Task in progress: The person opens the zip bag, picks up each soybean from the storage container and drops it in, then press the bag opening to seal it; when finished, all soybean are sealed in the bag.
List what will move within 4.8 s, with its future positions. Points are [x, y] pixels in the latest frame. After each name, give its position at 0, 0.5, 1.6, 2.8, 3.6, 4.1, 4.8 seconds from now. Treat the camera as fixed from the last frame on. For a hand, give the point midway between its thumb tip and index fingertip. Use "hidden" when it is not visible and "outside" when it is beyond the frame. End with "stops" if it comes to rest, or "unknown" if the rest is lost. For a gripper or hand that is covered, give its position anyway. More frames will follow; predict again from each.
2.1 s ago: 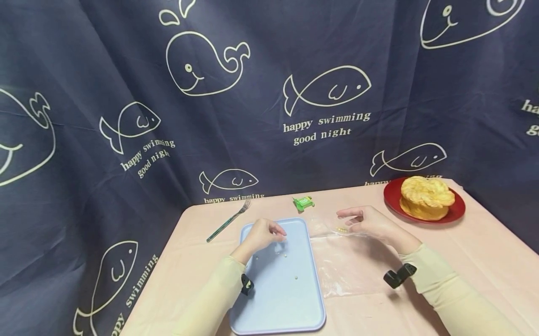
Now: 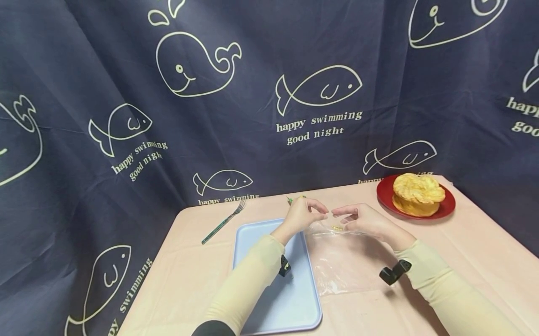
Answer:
soybean: [280, 256] [280, 256] [281, 255] [324, 213] hidden hidden hidden
left hand: [332, 215] [312, 217] [287, 256] [329, 213] [322, 217] [304, 241] [299, 280]

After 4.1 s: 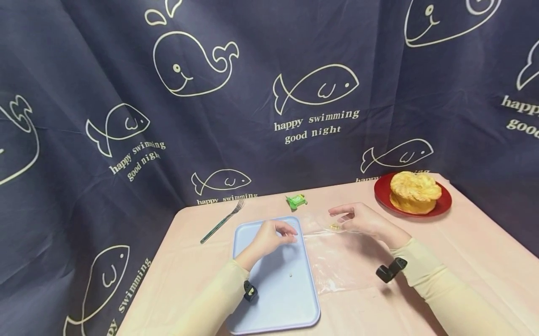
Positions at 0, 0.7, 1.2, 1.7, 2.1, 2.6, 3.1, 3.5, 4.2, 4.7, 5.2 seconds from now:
soybean: [291, 275] [291, 277] [295, 267] [315, 224] [328, 214] hidden hidden hidden hidden hidden hidden
soybean: hidden hidden hidden hidden hidden hidden [251, 258] [251, 258] [252, 257] [262, 244] [302, 217]
left hand: [302, 239] [297, 278] [300, 267] [320, 224] [334, 215] [329, 214] [286, 226] [261, 246] [258, 257] [267, 245] [306, 217]

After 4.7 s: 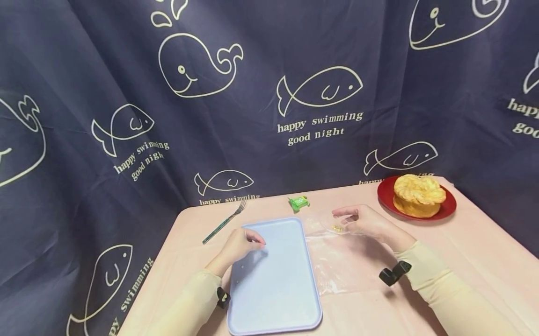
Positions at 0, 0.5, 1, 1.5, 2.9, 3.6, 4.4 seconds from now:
soybean: [264, 245] [304, 219] [328, 219] hidden hidden hidden hidden
soybean: [243, 267] hidden hidden hidden [243, 266] [277, 232] [328, 218]
left hand: [270, 246] [309, 219] [334, 219] [309, 221] [248, 265] [282, 231] [333, 218]

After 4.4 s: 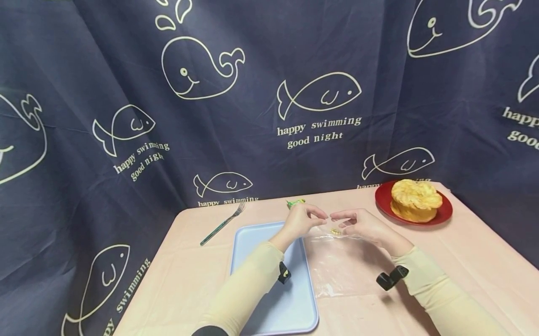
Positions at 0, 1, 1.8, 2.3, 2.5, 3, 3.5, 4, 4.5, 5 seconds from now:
clear zip bag: [340, 258] [340, 257] [339, 256] [339, 256] [339, 255] [339, 255] [340, 255] [341, 255] [343, 252] [341, 246]
soybean: hidden hidden [235, 281] [237, 281] [241, 276] [274, 239] [318, 217] hidden hidden hidden
left hand: [331, 221] [284, 239] [240, 281] [240, 282] [243, 276] [279, 239] [323, 217] [329, 216] [322, 219] [319, 214]
right hand: [341, 226] [342, 226] [340, 226] [339, 226] [340, 226] [341, 225] [341, 225] [345, 224] [344, 221] [353, 211]

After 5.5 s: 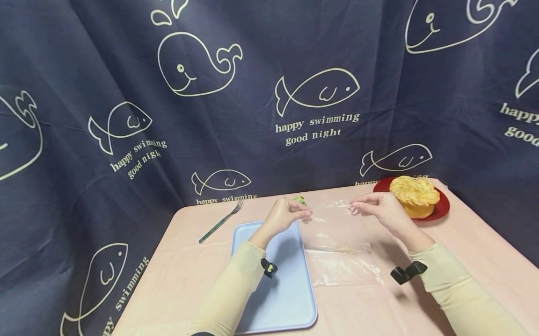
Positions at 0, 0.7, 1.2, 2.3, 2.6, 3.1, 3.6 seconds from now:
left hand: [317, 214] [352, 207] [351, 209] [317, 216] [308, 217] [306, 210] [313, 222]

